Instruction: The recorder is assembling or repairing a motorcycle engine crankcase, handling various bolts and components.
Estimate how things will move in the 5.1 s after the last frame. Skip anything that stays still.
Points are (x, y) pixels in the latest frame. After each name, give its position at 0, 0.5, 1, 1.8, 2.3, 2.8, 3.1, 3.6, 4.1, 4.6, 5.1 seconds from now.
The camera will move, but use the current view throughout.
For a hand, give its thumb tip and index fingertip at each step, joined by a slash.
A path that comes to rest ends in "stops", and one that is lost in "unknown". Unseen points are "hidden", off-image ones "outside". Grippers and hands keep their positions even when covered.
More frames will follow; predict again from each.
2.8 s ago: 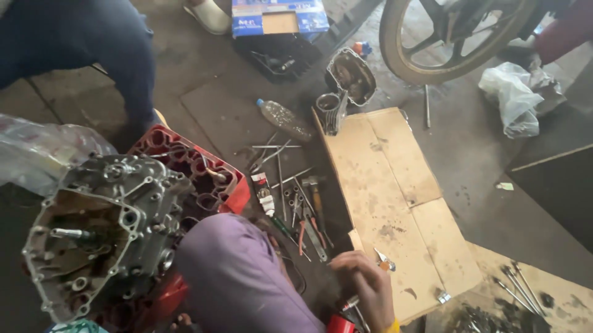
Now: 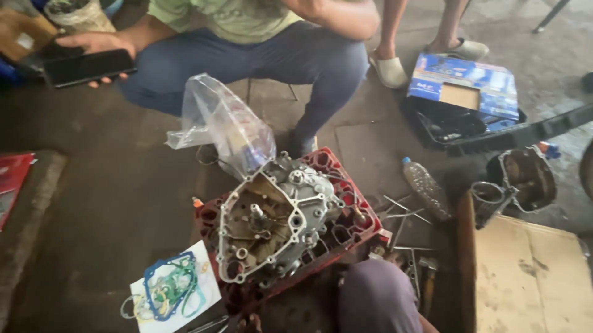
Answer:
metal T-handle socket wrench: (399, 231) (421, 228) (575, 209) (309, 172) (284, 195) (280, 195) (278, 194) (265, 203) (244, 214) (192, 242) (201, 245)
right hand: (373, 268)/(382, 262) (410, 262)/(413, 261) (570, 183)/(569, 179) (286, 201)/(284, 199) (282, 206)/(268, 181) (288, 202)/(272, 183) (275, 190)/(272, 182) (270, 214)/(252, 189) (243, 218)/(256, 205) (210, 247)/(191, 223) (202, 248)/(203, 212)

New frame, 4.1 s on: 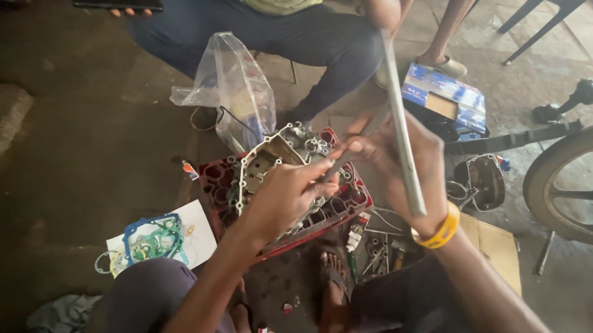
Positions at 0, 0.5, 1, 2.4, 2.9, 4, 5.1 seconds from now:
metal T-handle socket wrench: (365, 134) (319, 151) (317, 158) (319, 150) (313, 156) (322, 153) (316, 173)
left hand: (333, 187)/(336, 170) (311, 203)/(312, 193) (310, 187)/(309, 181) (315, 193)/(320, 179) (308, 190)/(313, 177) (315, 198)/(313, 184) (309, 197)/(312, 200)
right hand: (350, 142)/(360, 134) (317, 163)/(305, 144) (302, 167)/(304, 140) (308, 164)/(303, 147) (312, 164)/(301, 148) (313, 172)/(304, 143) (342, 147)/(351, 134)

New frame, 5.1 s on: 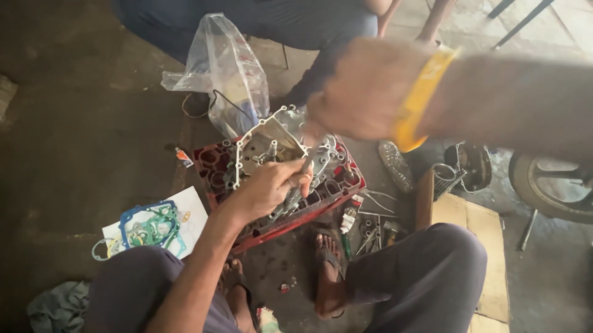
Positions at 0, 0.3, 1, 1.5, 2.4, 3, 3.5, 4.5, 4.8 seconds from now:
metal T-handle socket wrench: (312, 151) (319, 138) (305, 147) (316, 160) (328, 143) (325, 47) (320, 44) (330, 36) (334, 43)
left hand: (305, 176)/(307, 179) (304, 179)/(310, 180) (302, 186)/(304, 187) (297, 194)/(307, 186) (304, 183)/(311, 183) (308, 86)/(311, 88) (309, 91)/(309, 100) (333, 58)/(334, 41) (334, 57)/(339, 46)
right hand: (339, 121)/(348, 109) (355, 100)/(308, 76) (315, 156)/(335, 122) (314, 165)/(329, 135) (337, 146)/(334, 120) (344, 21)/(341, 11) (332, 20)/(328, 7) (357, 11)/outside (348, 2)/outside

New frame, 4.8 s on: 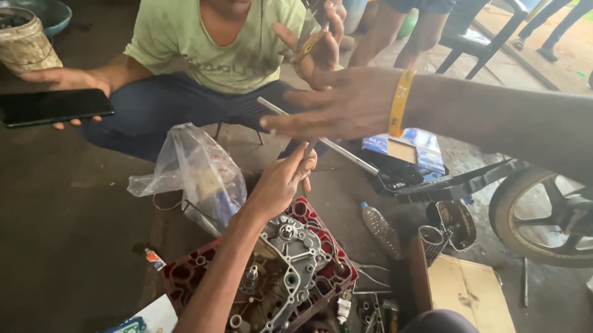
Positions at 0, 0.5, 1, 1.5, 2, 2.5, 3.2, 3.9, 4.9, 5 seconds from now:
metal T-handle socket wrench: (311, 145) (310, 138) (310, 142) (305, 139) (296, 163) (296, 161) (295, 154) (333, 159) (340, 153) (337, 156)
left hand: (314, 161)/(317, 145) (315, 158)/(307, 146) (315, 156)/(311, 150) (308, 157)/(312, 137) (294, 179)/(298, 178) (286, 196)/(289, 181) (288, 187)/(290, 186) (317, 200)/(315, 198) (343, 176)/(336, 173) (345, 176)/(337, 171)
right hand: (322, 118)/(271, 112) (312, 109)/(303, 71) (331, 130)/(292, 115) (312, 143)/(341, 133) (316, 158)/(297, 157) (303, 159)/(314, 145) (311, 148)/(310, 139) (360, 141)/(344, 137) (331, 118)/(351, 96) (338, 126)/(348, 101)

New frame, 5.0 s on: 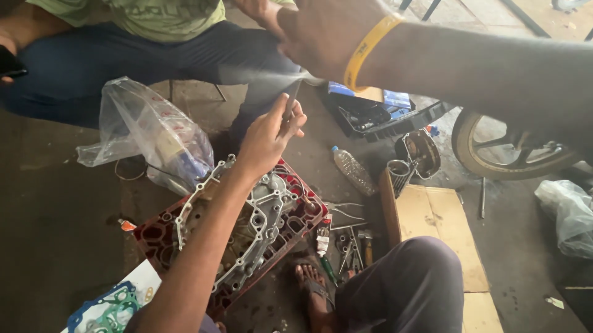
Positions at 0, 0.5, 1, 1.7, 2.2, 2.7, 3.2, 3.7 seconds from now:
metal T-handle socket wrench: (293, 94) (281, 100) (293, 94) (290, 90) (280, 107) (267, 96) (278, 115) (277, 115)
left hand: (303, 115)/(296, 113) (292, 110)/(293, 112) (304, 116)/(298, 105) (295, 112)/(294, 108) (299, 111)/(296, 115) (287, 113)/(289, 116) (248, 84)/(258, 71) (265, 50)/(258, 38)
right hand: (286, 58)/(295, 30) (300, 77)/(257, 75) (288, 54)/(298, 37) (280, 60)/(290, 52) (306, 83)/(265, 81) (266, 87)/(293, 80) (271, 82)/(272, 62) (285, 70)/(293, 61)

